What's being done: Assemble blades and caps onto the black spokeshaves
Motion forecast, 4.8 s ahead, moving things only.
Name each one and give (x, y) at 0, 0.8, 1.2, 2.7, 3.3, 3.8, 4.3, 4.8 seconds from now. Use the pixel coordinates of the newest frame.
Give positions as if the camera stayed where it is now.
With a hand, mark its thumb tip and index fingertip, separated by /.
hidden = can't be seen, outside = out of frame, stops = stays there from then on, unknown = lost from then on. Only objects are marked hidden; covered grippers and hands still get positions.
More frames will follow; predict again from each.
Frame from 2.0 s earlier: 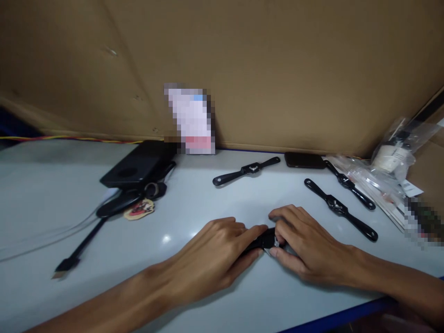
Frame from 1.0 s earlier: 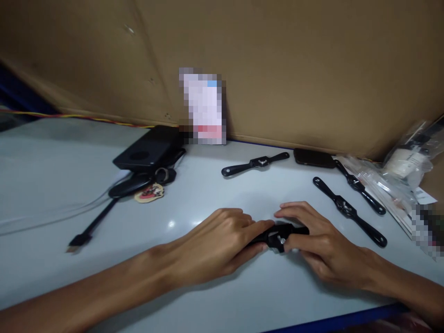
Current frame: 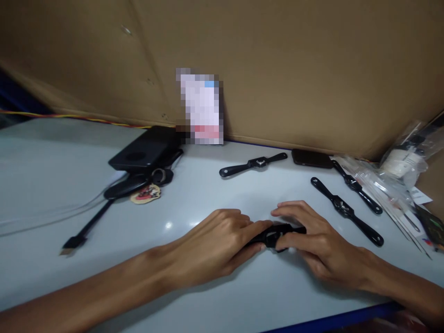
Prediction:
black spokeshave: (273, 233) (276, 232) (269, 212) (250, 182) stops
black spokeshave: (343, 207) (343, 207) (343, 207) (346, 205) (294, 229) (284, 235) stops
steel spokeshave blade: hidden (272, 243) (270, 231) (229, 206) stops
black spokeshave cap: (273, 240) (280, 244) (277, 244) (265, 192) stops
black spokeshave cap: hidden hidden hidden hidden (293, 234) (285, 241) (284, 242) (287, 245)
silver thumb screw: hidden (288, 245) (280, 239) (312, 196) stops
silver thumb screw: hidden hidden hidden hidden (296, 234) (288, 239) (286, 240) (288, 243)
left hand: (266, 241)/(273, 229) (263, 237)/(272, 225) (256, 215)/(263, 203) (265, 241)/(282, 211) (264, 232)/(274, 206) (268, 246)/(275, 225) stops
right hand: (300, 237)/(280, 249) (298, 232)/(280, 243) (285, 239)/(280, 240) (341, 205)/(348, 205) (296, 244)/(298, 225) (291, 243)/(292, 231) (293, 235)/(294, 237) (294, 236)/(296, 224)

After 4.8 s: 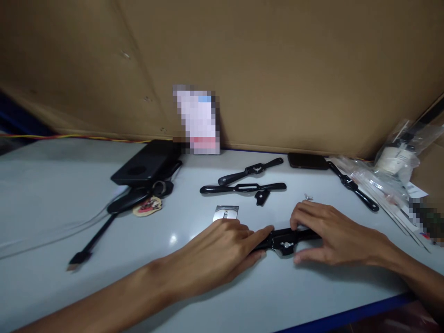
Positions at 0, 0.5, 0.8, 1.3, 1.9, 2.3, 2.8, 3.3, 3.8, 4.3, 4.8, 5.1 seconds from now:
black spokeshave: (282, 240) (280, 239) (279, 239) (278, 238) (279, 238) (280, 238) (281, 238) (282, 238) (274, 219) (277, 220) (273, 216) (271, 215)
black spokeshave cap: (285, 247) hidden hidden hidden (282, 245) (281, 245) (282, 245) (284, 244) (273, 226) (275, 226) (272, 222) (272, 221)
silver thumb screw: (287, 245) hidden hidden hidden (287, 242) (286, 244) (287, 244) (287, 243) (278, 228) (280, 227) stops
left hand: (266, 248)/(272, 230) (265, 247)/(271, 231) (265, 247)/(271, 232) (266, 246)/(272, 231) (265, 247)/(272, 230) (265, 247)/(272, 231) (265, 247)/(272, 230) (264, 247)/(272, 231) (249, 230)/(268, 215) (248, 234)/(270, 216) (253, 229)/(267, 209) (253, 227)/(263, 209)
right hand: (292, 238)/(293, 226) (294, 249)/(288, 254) (300, 243)/(285, 254) (294, 250)/(279, 256) (299, 238)/(287, 244) (304, 260)/(295, 272) (297, 244)/(299, 250) (293, 229)/(294, 237) (293, 228)/(289, 233) (274, 235)/(285, 240) (282, 230)/(278, 235) (284, 231)/(273, 228)

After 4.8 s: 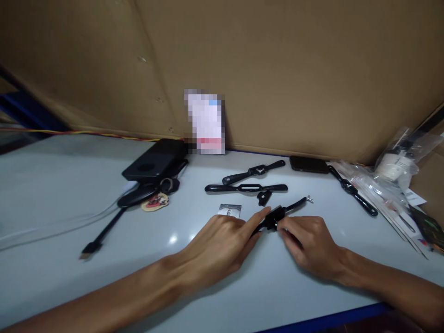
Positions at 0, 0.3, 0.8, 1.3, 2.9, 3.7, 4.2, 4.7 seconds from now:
black spokeshave: (275, 216) (273, 215) (274, 215) (274, 214) (267, 197) (225, 162) (230, 170) (230, 170)
black spokeshave cap: (273, 223) (273, 222) (272, 221) (273, 221) (275, 225) (271, 230) stops
silver thumb screw: (282, 227) (283, 227) (281, 224) (279, 222) (283, 227) (307, 203) (306, 206) (306, 206)
left hand: (256, 228)/(269, 209) (255, 226)/(266, 209) (254, 228)/(266, 211) (255, 227)/(266, 211) (249, 211)/(260, 196) (220, 166)/(221, 160) (222, 174)/(223, 174) (263, 239)/(277, 234)
right hand: (283, 230)/(279, 235) (285, 231)/(274, 228) (283, 231)/(272, 229) (288, 226)/(277, 222) (286, 228)/(281, 232) (313, 201)/(307, 205) (346, 176)/(347, 177) (340, 188)/(344, 184)

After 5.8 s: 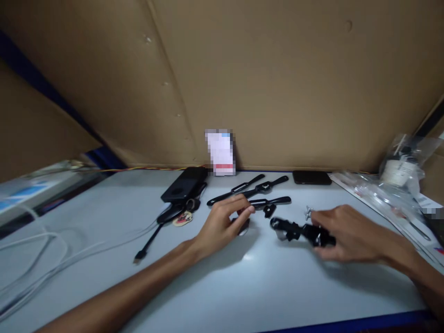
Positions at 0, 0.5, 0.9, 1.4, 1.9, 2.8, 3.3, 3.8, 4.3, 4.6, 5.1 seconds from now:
black spokeshave: (305, 233) (272, 263) (291, 228) (276, 243) (274, 243) (275, 243) (277, 246) (275, 245) (277, 245) (274, 245) (278, 244)
steel spokeshave blade: (281, 234) (281, 234) (287, 210) stops
black spokeshave cap: hidden (274, 265) (291, 231) hidden hidden hidden (281, 251) stops
silver thumb screw: hidden (274, 263) (290, 230) (279, 244) (279, 245) (280, 245) (281, 249) stops
left hand: (254, 210)/(250, 223) (255, 212)/(246, 228) (255, 213)/(257, 212) (268, 254)/(275, 238) (268, 251)/(274, 238) (272, 252)/(272, 238) (270, 257)/(274, 240) stops
right hand: (317, 243)/(322, 233) (272, 274)/(274, 255) (287, 239)/(286, 225) (277, 253)/(284, 244) (280, 250)/(283, 246) (283, 249)/(282, 249) (293, 244)/(279, 249) (294, 249)/(278, 261) (294, 246)/(284, 259) (294, 250)/(278, 261) (296, 243)/(285, 257)

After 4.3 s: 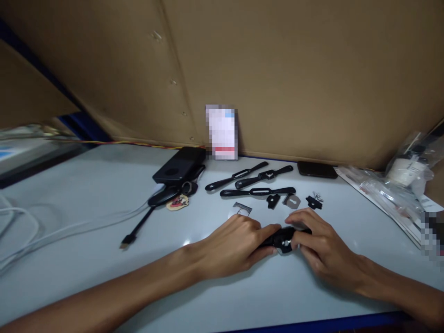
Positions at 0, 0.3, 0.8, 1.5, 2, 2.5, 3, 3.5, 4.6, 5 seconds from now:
black spokeshave: (283, 238) (280, 237) (284, 237) (281, 237) (284, 237) (281, 236) (281, 236) (281, 238) (272, 214) (271, 214)
steel spokeshave blade: hidden hidden hidden hidden hidden hidden hidden (280, 249) (277, 233) (281, 238)
silver thumb screw: (287, 243) (287, 243) (287, 243) (286, 242) (285, 242) (282, 244) (280, 246) (288, 235) (309, 207) (316, 199)
left hand: (274, 248)/(278, 231) (276, 247)/(277, 231) (273, 247)/(278, 231) (276, 247)/(278, 230) (275, 247)/(278, 230) (274, 248)/(277, 231) (274, 248)/(278, 229) (273, 246)/(278, 230) (261, 220)/(268, 213) (262, 218)/(268, 210)
right hand: (301, 240)/(290, 253) (301, 244)/(284, 255) (303, 238)/(291, 251) (304, 244)/(281, 254) (303, 237)/(294, 248) (295, 253)/(279, 256) (288, 248)/(275, 242) (292, 231)/(286, 237) (291, 259)/(282, 256) (314, 197)/(309, 202)

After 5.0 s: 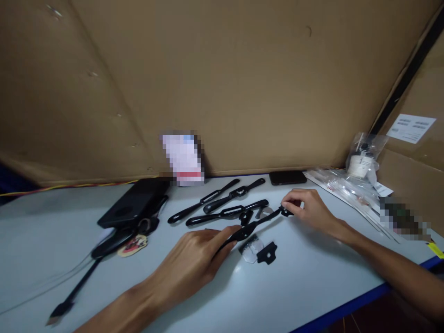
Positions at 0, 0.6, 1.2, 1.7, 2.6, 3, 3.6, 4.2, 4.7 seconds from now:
black spokeshave: (244, 231) (255, 243) (246, 242) (221, 214) (215, 208) stops
black spokeshave: (239, 192) (239, 192) (243, 191) (271, 199) (267, 236) (259, 243) (255, 244) (260, 248) (257, 248)
steel spokeshave blade: (250, 250) (250, 250) (249, 250) (248, 250) (224, 240) (212, 235) stops
black spokeshave cap: (267, 253) (267, 253) (267, 256) (256, 239) (240, 215) stops
silver thumb screw: (282, 207) (274, 202) hidden hidden (268, 204) stops
left hand: (232, 239)/(240, 228) (240, 252)/(246, 242) outside/(281, 270) (244, 259)/(252, 214) (240, 248)/(245, 225) (247, 264)/(253, 238) (245, 260)/(254, 234) (246, 260)/(254, 240) (246, 260)/(254, 243)
right hand: (282, 205)/(279, 211) (279, 197)/(273, 197) (248, 193)/(249, 185) (290, 204)/(293, 206) (292, 234)/(279, 230) (272, 245)/(262, 244) (269, 244)/(259, 248) (280, 236)/(259, 247) (279, 246)/(253, 249)

